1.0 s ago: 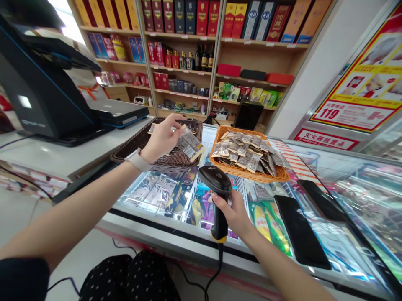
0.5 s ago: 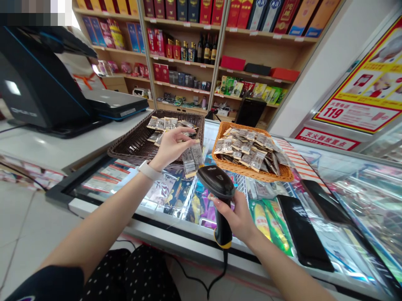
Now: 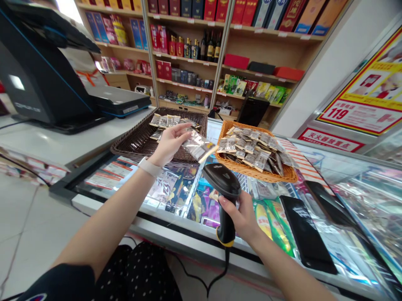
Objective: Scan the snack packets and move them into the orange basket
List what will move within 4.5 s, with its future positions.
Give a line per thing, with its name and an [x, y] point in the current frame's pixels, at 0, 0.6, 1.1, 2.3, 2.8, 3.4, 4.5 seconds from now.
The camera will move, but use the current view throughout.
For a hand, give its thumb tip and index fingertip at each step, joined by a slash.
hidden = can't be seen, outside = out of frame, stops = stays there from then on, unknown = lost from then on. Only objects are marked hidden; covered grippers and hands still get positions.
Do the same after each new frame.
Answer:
clear snack packet with tan edges: [199, 146] [199, 129] [190, 125] [200, 137] [230, 111] hidden hidden
left hand: [195, 135]/[195, 126] [188, 128]/[186, 131] [196, 143]/[190, 139] [201, 155]/[195, 152] [224, 123]/[220, 120] [213, 123]/[213, 118] [201, 134]/[195, 141]
right hand: [217, 198]/[218, 204] [222, 193]/[223, 203] [220, 195]/[222, 204] [220, 199]/[223, 208] [222, 188]/[219, 194] [224, 188]/[220, 194] [220, 195]/[220, 203]

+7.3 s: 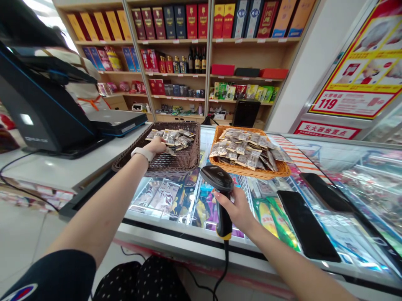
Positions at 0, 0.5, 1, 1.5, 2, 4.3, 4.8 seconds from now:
black and yellow barcode scanner: [222, 195] [221, 195] [222, 196] [216, 201] [217, 202] [221, 196] [221, 196]
clear snack packet with tan edges: [168, 150] [180, 150] [187, 150] [184, 151] [184, 151] hidden hidden
clear snack packet with tan edges: hidden hidden hidden hidden hidden [149, 142] [166, 146]
left hand: [170, 151]/[168, 143] [177, 152]/[180, 140] [183, 155]/[175, 137] [182, 159]/[176, 144] [182, 160]/[176, 146] [152, 149]/[146, 144] unknown
right hand: [214, 192]/[216, 199] [213, 194]/[215, 201] [213, 198]/[217, 203] [208, 205]/[215, 212] [208, 206]/[215, 212] [212, 195]/[212, 201] [212, 195]/[215, 201]

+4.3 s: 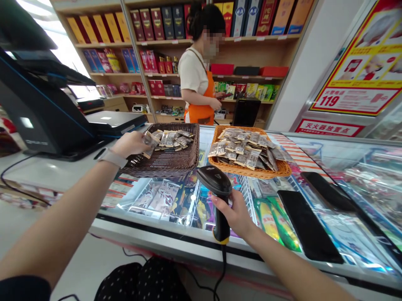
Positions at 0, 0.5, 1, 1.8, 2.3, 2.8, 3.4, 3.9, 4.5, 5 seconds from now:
black and yellow barcode scanner: [219, 197] [220, 197] [219, 198] [219, 197] [224, 191] [218, 195] stops
clear snack packet with tan edges: [148, 144] [165, 148] [185, 152] [190, 140] [229, 132] hidden hidden hidden hidden hidden
clear snack packet with tan edges: hidden [154, 136] [154, 136] [154, 136] [154, 136] [154, 136] [163, 139] [184, 149] [182, 154] [181, 145]
right hand: [210, 197]/[211, 202] [211, 196]/[213, 203] [210, 199]/[212, 207] [210, 194]/[214, 202] [217, 185]/[220, 194] [211, 191]/[216, 201] [211, 193]/[213, 200] [213, 196]/[214, 202] [212, 198]/[213, 205] [213, 193]/[213, 199]

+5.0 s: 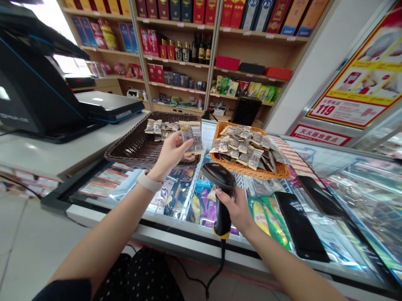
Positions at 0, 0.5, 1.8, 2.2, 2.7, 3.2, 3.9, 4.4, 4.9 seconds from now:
black and yellow barcode scanner: [223, 193] [227, 186] [222, 193] [224, 194] [222, 195] [223, 196] [221, 193] stops
clear snack packet with tan edges: [192, 137] [240, 127] hidden hidden hidden hidden hidden hidden hidden
clear snack packet with tan edges: [153, 126] [153, 126] [164, 115] [196, 137] [193, 144] [193, 145] [218, 126] hidden hidden
left hand: [195, 140]/[194, 135] [236, 129]/[237, 124] [173, 123]/[169, 123] [204, 141]/[202, 141] [203, 148]/[201, 147] [203, 148]/[201, 148] [230, 132]/[229, 131] [193, 127]/[196, 124] [185, 135]/[182, 134]
right hand: [216, 189]/[214, 195] [224, 177]/[222, 188] [216, 187]/[213, 194] [217, 191]/[215, 198] [215, 193]/[213, 199] [215, 194]/[214, 201] [214, 190]/[211, 194] stops

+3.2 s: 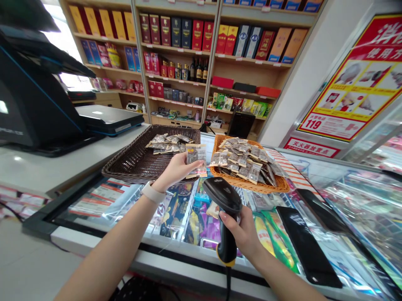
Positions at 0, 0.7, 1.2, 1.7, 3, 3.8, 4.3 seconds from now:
clear snack packet with tan edges: [196, 160] [221, 142] hidden hidden hidden hidden hidden
clear snack packet with tan edges: hidden hidden hidden [183, 148] [193, 151] [202, 151] [242, 146]
left hand: [204, 162]/[201, 162] [230, 146]/[229, 145] [193, 140]/[196, 137] [185, 148]/[182, 147] [193, 163]/[192, 152] [200, 152]/[199, 143] [247, 139]/[245, 133]
right hand: [218, 211]/[217, 218] [217, 206]/[213, 210] [218, 204]/[216, 212] [216, 205]/[214, 213] [219, 217]/[221, 228] [217, 208]/[214, 212] [219, 204]/[216, 209]

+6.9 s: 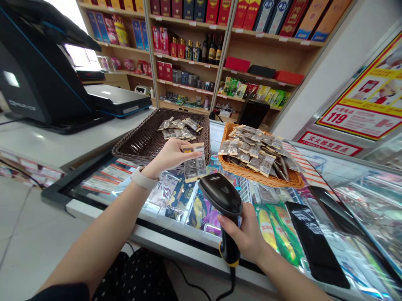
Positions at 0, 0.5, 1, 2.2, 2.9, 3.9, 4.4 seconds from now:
clear snack packet with tan edges: [194, 162] [192, 162] [193, 156] [254, 128] hidden hidden hidden
left hand: [203, 155]/[198, 156] [201, 155]/[196, 155] [198, 148]/[195, 145] [257, 126]/[250, 124] [169, 124]/[162, 126] [175, 130]/[168, 132] unknown
right hand: [216, 215]/[229, 227] [217, 215]/[228, 226] [215, 212]/[222, 221] [211, 205]/[222, 212] [213, 203]/[217, 211] stops

